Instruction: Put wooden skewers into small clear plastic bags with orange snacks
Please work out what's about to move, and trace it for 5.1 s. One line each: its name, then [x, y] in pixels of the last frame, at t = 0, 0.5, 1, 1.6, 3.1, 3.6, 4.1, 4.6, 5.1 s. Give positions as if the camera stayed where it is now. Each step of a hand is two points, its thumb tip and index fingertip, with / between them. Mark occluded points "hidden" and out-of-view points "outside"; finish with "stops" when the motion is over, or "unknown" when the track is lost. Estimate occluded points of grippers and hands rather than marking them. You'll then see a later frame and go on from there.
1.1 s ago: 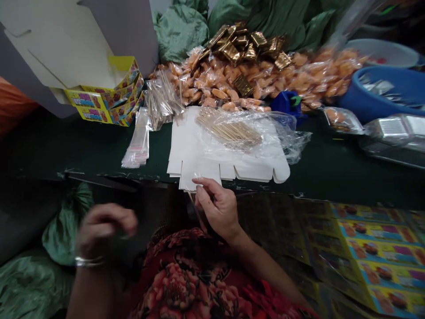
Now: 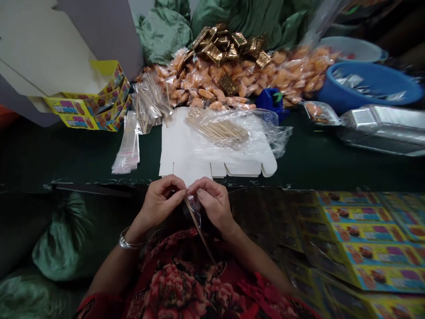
small clear bag of wooden skewers: [199, 226] [166, 184] hidden hidden hidden hidden hidden hidden hidden
small bunch of wooden skewers: hidden hidden hidden hidden [167, 195] [156, 179] [155, 172] [144, 160] [142, 156]
left hand: [184, 190]/[183, 191] [146, 154]/[140, 146] [139, 174]/[141, 171] [174, 207]/[183, 206] [155, 178]/[154, 171] [122, 151]/[119, 155] [120, 152]/[118, 150] [128, 156]/[125, 153] [131, 157]/[126, 153]
right hand: [193, 190]/[190, 193] [175, 197]/[168, 197] [147, 145]/[154, 147] [223, 129]/[220, 129] [179, 208]/[173, 213] [164, 188]/[154, 178] [164, 180]/[153, 171] [146, 161]/[137, 163] [148, 158]/[140, 161]

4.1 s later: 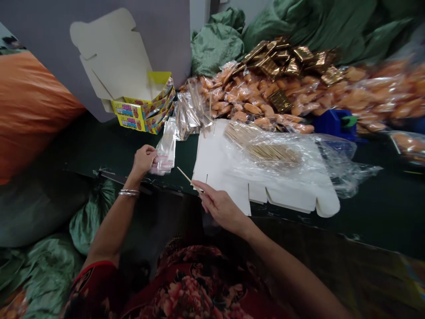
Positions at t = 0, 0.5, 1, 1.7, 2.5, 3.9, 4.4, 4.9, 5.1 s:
small bunch of wooden skewers: [192, 183] [180, 166] [179, 162] [177, 164] [140, 123] [235, 226] [219, 209] [227, 217] [236, 223]
small clear plastic bag: hidden [167, 147] [167, 148] [168, 146] [143, 116] [229, 218] [218, 205] [228, 213] [233, 217]
left hand: [158, 154]/[157, 152] [166, 160]/[163, 156] [168, 161]/[164, 156] [178, 160]/[172, 160] [129, 108]/[134, 106] [196, 170]/[199, 172] [215, 190]/[213, 182] [206, 177]/[206, 182] [175, 190]/[182, 187]
right hand: [201, 193]/[190, 180] [183, 168]/[173, 168] [184, 165]/[175, 166] [173, 169]/[176, 159] [174, 141]/[175, 130] [222, 187]/[213, 189] [219, 190]/[211, 185] [231, 200]/[221, 194] [235, 197]/[228, 197]

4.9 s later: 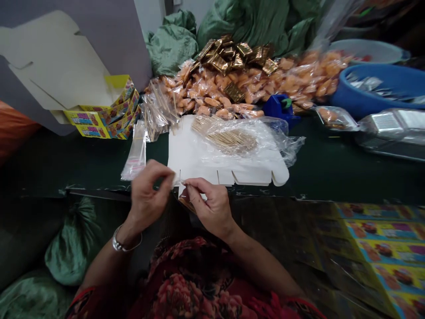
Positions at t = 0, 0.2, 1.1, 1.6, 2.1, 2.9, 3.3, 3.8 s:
small bunch of wooden skewers: [188, 204] [197, 207] [197, 210] [195, 215] [202, 216] hidden hidden [221, 225]
small clear plastic bag: [187, 199] [194, 202] [195, 204] [194, 210] [202, 212] [213, 216] [222, 219] [221, 218]
left hand: [163, 171]/[163, 176] [139, 190]/[145, 186] [153, 176]/[157, 176] [187, 189]/[193, 185] [159, 191]/[165, 188] [194, 214]/[200, 214] [200, 196]/[201, 196] [214, 189]/[210, 192]
right hand: [190, 187]/[181, 185] [194, 185]/[189, 185] [196, 190]/[192, 193] [194, 190]/[186, 196] [204, 187]/[198, 191] [216, 183]/[213, 185] [224, 186]/[221, 189] [220, 187]/[218, 188]

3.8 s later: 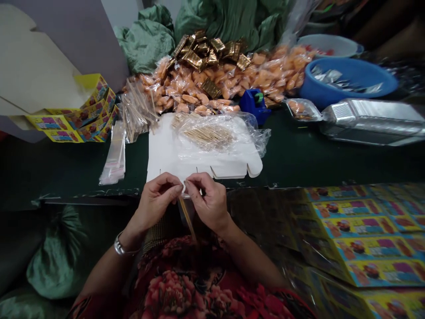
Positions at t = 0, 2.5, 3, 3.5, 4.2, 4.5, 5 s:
small bunch of wooden skewers: hidden hidden hidden hidden [219, 187] [219, 199] [178, 185]
left hand: [182, 186]/[179, 188] [186, 205]/[193, 204] [203, 229]/[207, 235] [214, 208]/[217, 211] [213, 169]/[209, 173] [210, 169]/[207, 172] [178, 182]/[178, 183]
right hand: [187, 183]/[185, 184] [207, 133]/[205, 133] unknown

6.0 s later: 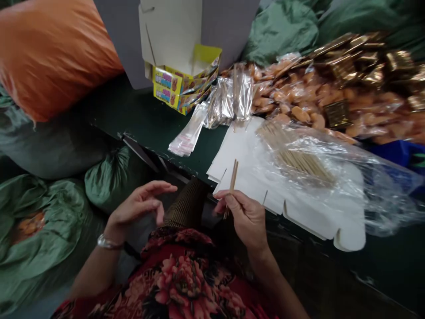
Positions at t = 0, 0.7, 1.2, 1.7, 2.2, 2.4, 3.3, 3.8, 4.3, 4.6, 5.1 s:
small bunch of wooden skewers: [232, 186] [221, 165] [221, 152] [214, 149] [201, 143] [201, 140] [187, 133] [172, 125] [225, 204] [234, 207] [237, 220]
small clear plastic bag: hidden hidden hidden [194, 129] [193, 129] [194, 129] [194, 125] [173, 123] [222, 197] [232, 202] [236, 213]
left hand: [165, 198]/[173, 192] [179, 180]/[178, 181] [182, 135]/[179, 137] [190, 137]/[187, 136] [190, 139]/[190, 133] [192, 139]/[190, 133] [194, 145]/[189, 141] [168, 116]/[173, 111] [212, 160]/[213, 155] [234, 174]/[234, 170] [203, 144]/[208, 145]
right hand: [224, 194]/[215, 197] [223, 175]/[212, 178] [226, 162]/[215, 168] [219, 156]/[210, 160] [209, 150]/[199, 149] [208, 149]/[201, 146] unknown

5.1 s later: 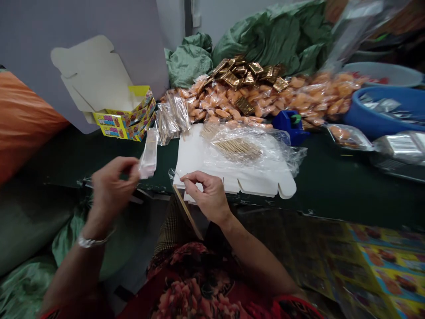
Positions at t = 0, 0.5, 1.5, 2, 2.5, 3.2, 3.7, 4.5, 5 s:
small bunch of wooden skewers: [188, 214] [187, 204] [167, 141] hidden hidden hidden hidden hidden hidden
small clear plastic bag: [186, 207] [189, 203] [166, 135] [182, 111] hidden hidden hidden hidden hidden
small bunch of wooden skewers: hidden hidden hidden hidden hidden [219, 195] [217, 206] [200, 165] [183, 169]
left hand: [143, 165]/[148, 164] [165, 197]/[167, 195] [165, 106]/[161, 107] [186, 123]/[186, 110] [223, 194]/[226, 189] [212, 175]/[210, 178] [212, 182]/[210, 184] [199, 171]/[201, 176] [148, 169]/[145, 171]
right hand: [185, 181]/[179, 184] [186, 181]/[185, 183] [231, 153]/[227, 156] unknown

